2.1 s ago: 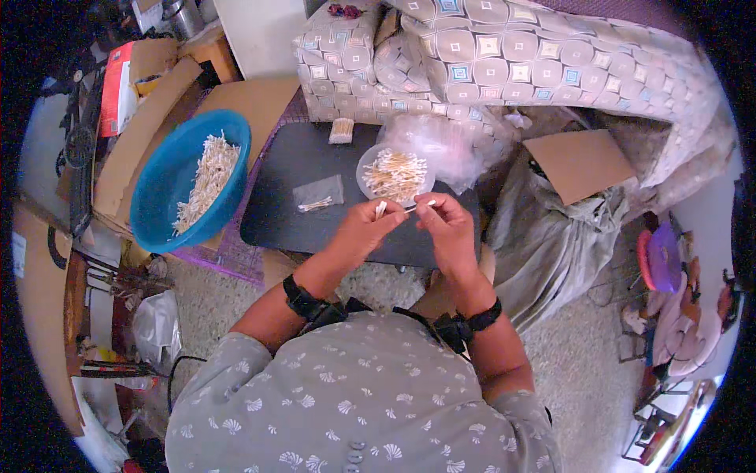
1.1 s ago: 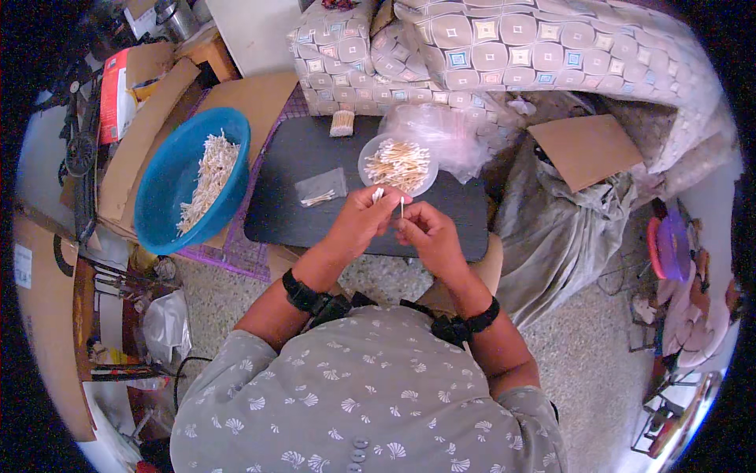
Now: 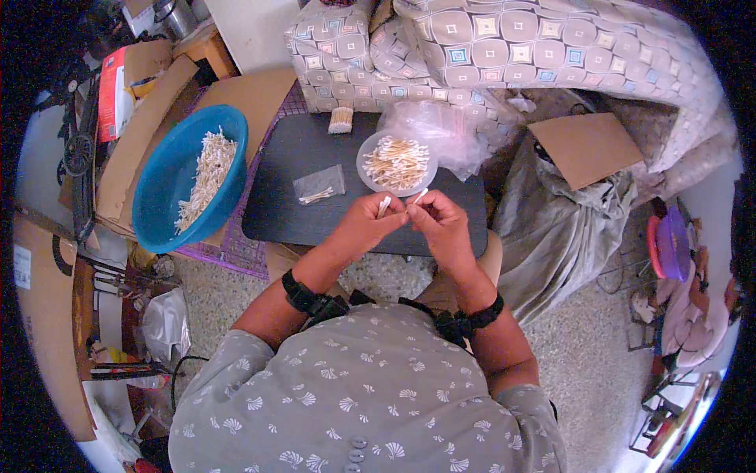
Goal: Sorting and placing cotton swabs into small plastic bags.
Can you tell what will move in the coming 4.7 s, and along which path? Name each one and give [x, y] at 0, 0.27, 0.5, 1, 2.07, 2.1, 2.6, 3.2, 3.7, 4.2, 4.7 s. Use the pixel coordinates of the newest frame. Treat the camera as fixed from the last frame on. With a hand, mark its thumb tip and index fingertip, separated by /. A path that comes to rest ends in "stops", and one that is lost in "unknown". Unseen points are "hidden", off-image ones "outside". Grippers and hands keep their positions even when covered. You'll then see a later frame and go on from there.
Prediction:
small bunch of cotton swabs: [384, 207] [378, 194] [381, 197] [379, 194] [374, 195] [374, 195] [384, 205] [384, 198] [384, 196] [370, 196] [362, 188]
wooden cotton swab: [417, 199] [411, 207] [405, 207] [402, 203] [408, 204] [409, 204] [416, 204] [406, 206] hidden hidden hidden
left hand: [406, 216]/[403, 217] [400, 200]/[404, 201] [402, 200]/[410, 201] [400, 199]/[407, 202] [395, 198]/[402, 200] [394, 198]/[401, 200] [405, 214]/[406, 219] [400, 203]/[408, 196] [399, 198]/[406, 200] [375, 183]/[386, 195] [372, 188]/[381, 193]
right hand: [411, 209]/[413, 210] [407, 214]/[410, 215] [401, 219]/[405, 220] [401, 219]/[405, 220] [413, 211]/[415, 211] [414, 210]/[416, 210] [414, 208]/[416, 206] [405, 215]/[401, 210] [398, 221]/[403, 216] [411, 200]/[415, 194] [412, 156]/[411, 148]

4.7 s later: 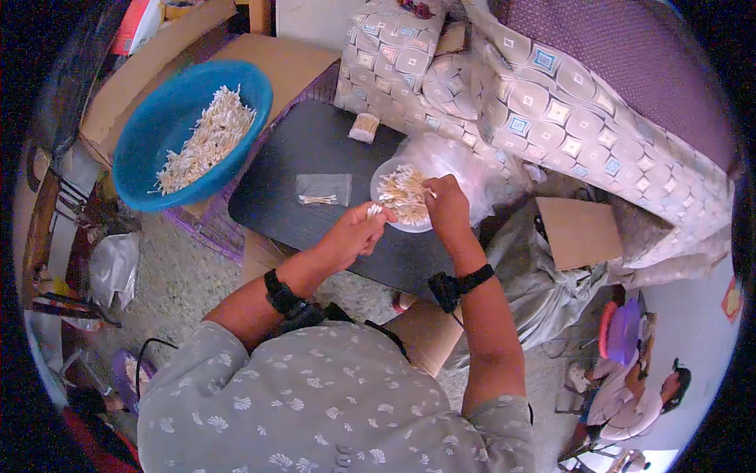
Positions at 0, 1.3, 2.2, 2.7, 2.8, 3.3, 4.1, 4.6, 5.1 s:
small bunch of cotton swabs: [374, 213] [370, 208] [381, 217] [387, 229] [387, 229] [379, 220] [389, 221] [382, 217] [384, 222]
wooden cotton swab: [428, 192] [426, 209] [408, 237] [425, 236] [425, 236] [426, 234] [410, 234] [409, 234] [419, 238]
left hand: [385, 217]/[391, 224] [390, 214]/[397, 213] [403, 226]/[406, 226] [408, 241]/[405, 245] [408, 242]/[404, 248] [400, 228]/[399, 228] [411, 231]/[414, 233] [403, 226]/[407, 226] [403, 233]/[404, 237]
right hand: [427, 192]/[428, 184] [422, 209]/[423, 209] [410, 244]/[412, 243] [420, 239]/[424, 235] [416, 240]/[420, 237] [425, 233]/[418, 233] [406, 246]/[406, 248] [410, 248]/[410, 244] [426, 241]/[430, 235]

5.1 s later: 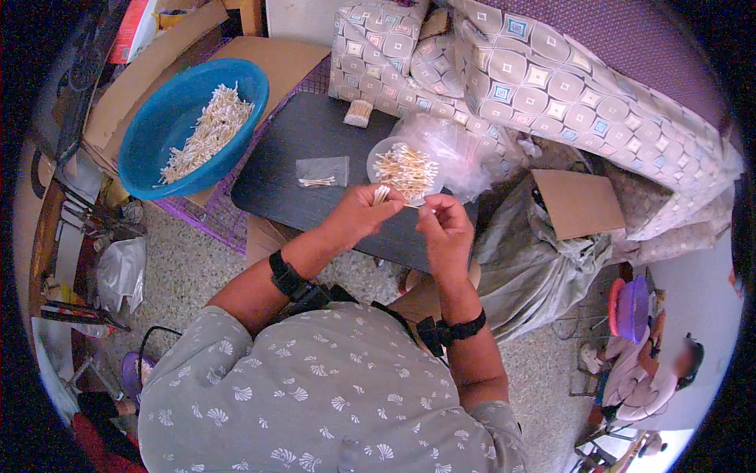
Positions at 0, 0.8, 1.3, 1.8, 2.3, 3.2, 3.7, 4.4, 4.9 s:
small bunch of cotton swabs: [380, 195] [396, 202] [389, 197] [389, 198] [391, 208] [400, 230] [389, 232] [378, 238] [387, 232]
left hand: [399, 204]/[401, 208] [403, 208]/[408, 222] [399, 200]/[403, 217] [399, 208]/[410, 214] [401, 216]/[407, 229] [403, 243]/[398, 253] [387, 241]/[386, 253] [375, 230]/[372, 240] [318, 189]/[319, 182]
right hand: [422, 211]/[426, 204] [426, 209]/[431, 202] [448, 468]/outside [442, 459]/outside [399, 247]/[407, 178] [402, 231]/[398, 221] [398, 232]/[396, 230] [394, 231]/[390, 232] [401, 227]/[399, 228]

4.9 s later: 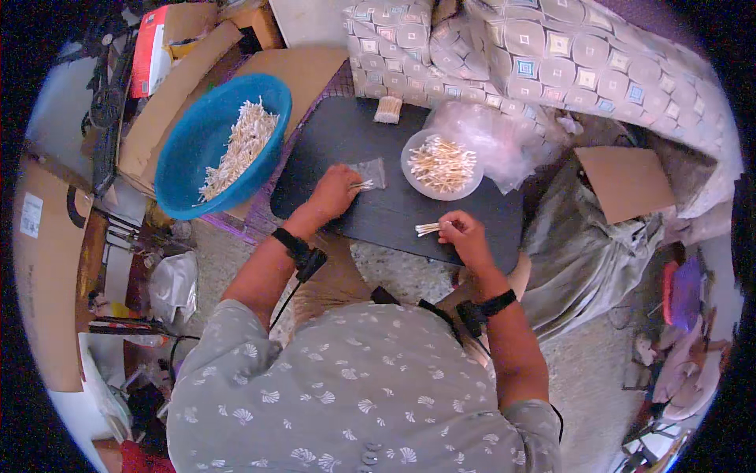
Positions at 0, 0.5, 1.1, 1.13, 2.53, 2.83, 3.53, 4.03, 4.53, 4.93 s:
small clear plastic bag: [364, 176] [371, 197] [368, 203] [368, 203] [409, 233] [412, 232] [408, 213] [361, 179] [356, 172] [356, 172]
small bunch of cotton swabs: [430, 228] [427, 229] [426, 229] [426, 230] [422, 220] [424, 223] [406, 216] [356, 185] stops
left hand: [356, 190]/[357, 183] [371, 189]/[379, 180] [379, 184]/[380, 182] [379, 185]/[380, 182] [418, 219]/[418, 213] [421, 218]/[421, 212] [406, 203]/[406, 197] [377, 166]/[373, 161] [393, 188]/[392, 185] [408, 207]/[407, 204]
right hand: [444, 222]/[442, 224] [442, 225]/[440, 225] [441, 226]/[438, 226] [441, 226]/[439, 226] [434, 220]/[437, 213] [433, 221]/[436, 213] [438, 218]/[439, 206] [455, 226]/[455, 220] stops

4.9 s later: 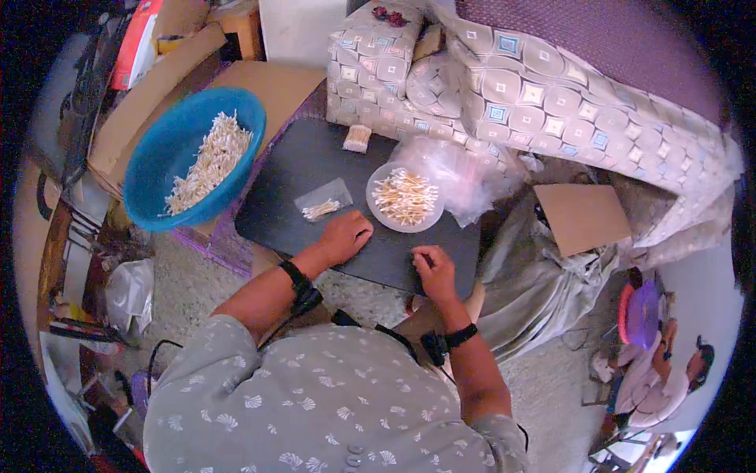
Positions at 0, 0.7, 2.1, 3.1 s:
wooden cotton swab: hidden hidden [426, 198] [403, 247]
right hand: [417, 257]/[418, 252] [389, 217]/[385, 205] [418, 199]/[418, 191] [400, 251]/[403, 247]

